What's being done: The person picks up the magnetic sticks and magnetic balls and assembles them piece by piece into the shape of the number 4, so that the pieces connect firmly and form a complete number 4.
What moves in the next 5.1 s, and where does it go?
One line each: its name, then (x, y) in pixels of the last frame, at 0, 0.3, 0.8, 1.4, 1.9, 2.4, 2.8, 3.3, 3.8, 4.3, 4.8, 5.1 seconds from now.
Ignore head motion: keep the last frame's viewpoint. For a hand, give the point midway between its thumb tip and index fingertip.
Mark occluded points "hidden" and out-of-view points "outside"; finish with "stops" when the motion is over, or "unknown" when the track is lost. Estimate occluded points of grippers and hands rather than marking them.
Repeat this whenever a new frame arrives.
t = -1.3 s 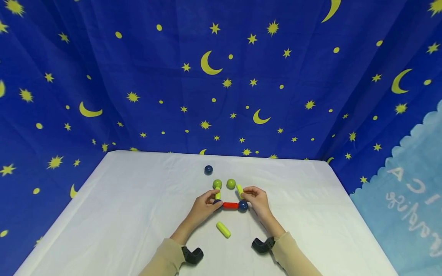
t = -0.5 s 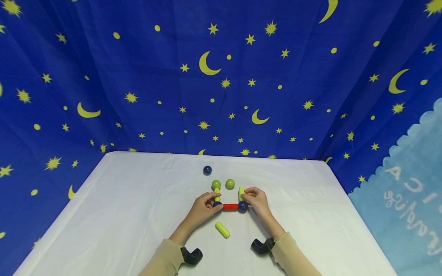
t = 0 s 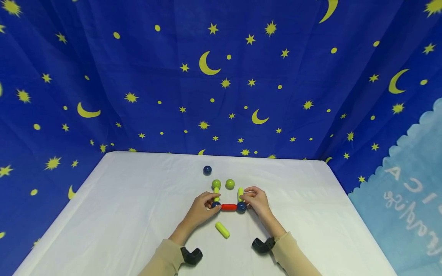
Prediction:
green magnetic ball: (230, 184) (230, 184) (230, 184) (230, 184) (230, 185) (233, 184) (239, 186) stops
right hand: (240, 195) (240, 195) (241, 190) (230, 183) (227, 185) (231, 184) (237, 186) stops

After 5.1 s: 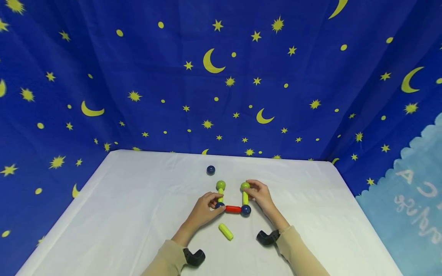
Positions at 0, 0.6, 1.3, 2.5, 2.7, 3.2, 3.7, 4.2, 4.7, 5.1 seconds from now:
yellow-green magnetic stick: (226, 231) (226, 231) (226, 231) (224, 232) (224, 232) (227, 229) (238, 225) (247, 222) stops
right hand: (243, 185) (245, 186) (246, 209) (222, 230) (220, 232) (224, 231) (234, 228) (243, 226) stops

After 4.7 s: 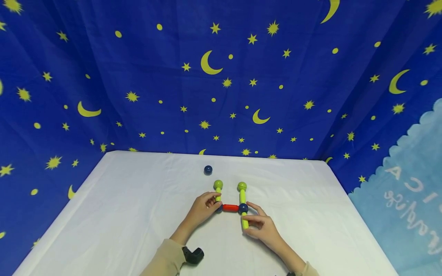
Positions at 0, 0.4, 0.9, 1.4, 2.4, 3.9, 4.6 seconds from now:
right hand: (241, 224) (240, 223) (243, 218) (245, 215) (223, 180) (204, 169) (205, 171)

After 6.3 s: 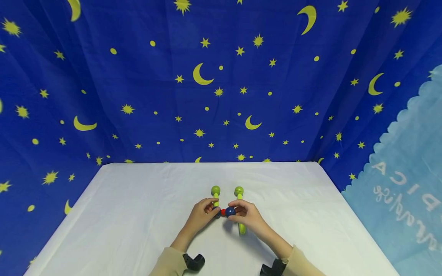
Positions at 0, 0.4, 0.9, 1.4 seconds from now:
dark blue magnetic ball: (231, 212) (239, 226) (247, 239) (244, 238)
right hand: (227, 212) (236, 227) (243, 239) (241, 238)

